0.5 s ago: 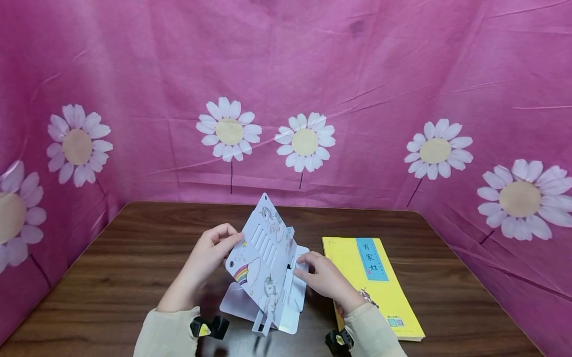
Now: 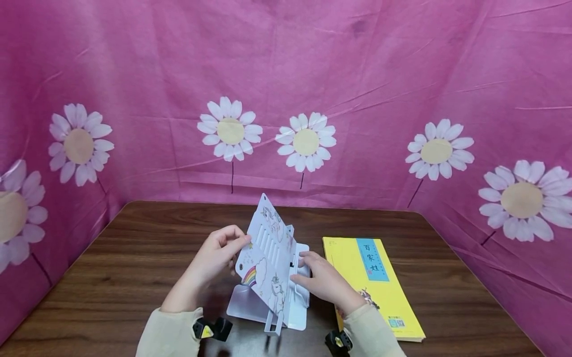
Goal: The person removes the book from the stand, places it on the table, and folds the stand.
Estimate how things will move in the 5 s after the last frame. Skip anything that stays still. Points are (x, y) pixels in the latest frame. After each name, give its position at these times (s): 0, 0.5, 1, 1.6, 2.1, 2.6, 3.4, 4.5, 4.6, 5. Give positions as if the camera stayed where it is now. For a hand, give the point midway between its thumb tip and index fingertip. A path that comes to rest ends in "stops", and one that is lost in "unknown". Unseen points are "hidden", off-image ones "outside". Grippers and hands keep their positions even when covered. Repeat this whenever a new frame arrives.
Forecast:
white unicorn-print folding book stand: (270, 268) (270, 268) (272, 268) (271, 268) (272, 265) (274, 263) (278, 267) (295, 270) stops
left hand: (253, 246) (254, 247) (258, 251) (257, 251) (257, 251) (261, 249) (277, 250) (271, 270) (270, 273) (273, 278)
right hand: (299, 275) (298, 280) (301, 277) (284, 260) (260, 278) (258, 272) (273, 269) (318, 267) (320, 267) (324, 269)

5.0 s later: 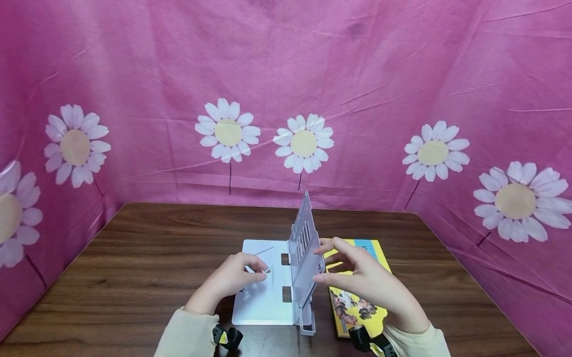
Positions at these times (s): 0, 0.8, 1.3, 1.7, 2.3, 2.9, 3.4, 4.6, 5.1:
white unicorn-print folding book stand: (294, 271) (295, 271) (296, 271) (294, 272) (293, 272) (291, 273) (288, 272) (278, 272) (274, 271)
left hand: (271, 279) (276, 291) (276, 297) (274, 297) (288, 253) (300, 256) (292, 252) (278, 259) (272, 261)
right hand: (322, 270) (323, 270) (321, 270) (314, 268) (305, 269) (295, 270) (293, 270) (298, 290) (304, 293)

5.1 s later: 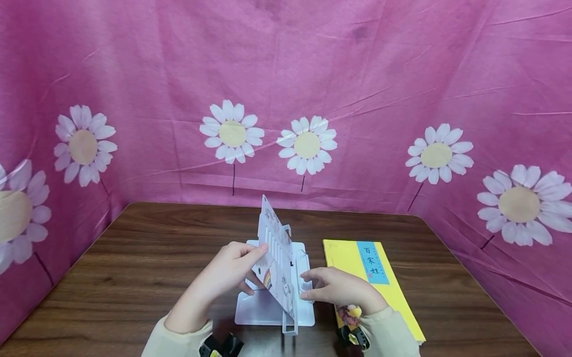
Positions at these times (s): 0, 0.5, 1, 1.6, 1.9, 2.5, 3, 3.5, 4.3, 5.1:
white unicorn-print folding book stand: (277, 271) (273, 271) (267, 272) (263, 272) (262, 273) (258, 277) (259, 279) stops
left hand: (275, 260) (264, 262) (243, 269) (238, 266) (233, 266) (221, 282) (215, 288) (214, 293) stops

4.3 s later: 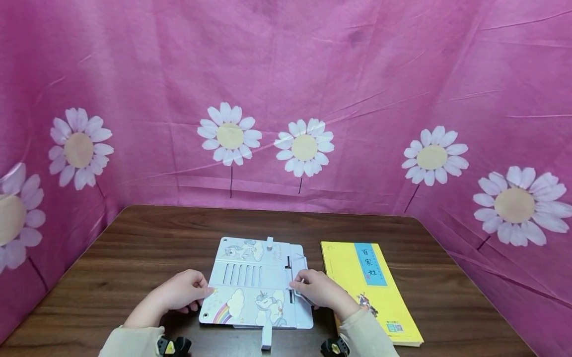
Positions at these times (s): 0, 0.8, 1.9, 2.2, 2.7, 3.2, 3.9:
left hand: (211, 298) (211, 299) (211, 299) (212, 298) (212, 296) (212, 287) (220, 273)
right hand: (297, 293) (295, 294) (296, 295) (296, 295) (297, 293) (300, 286) (313, 271)

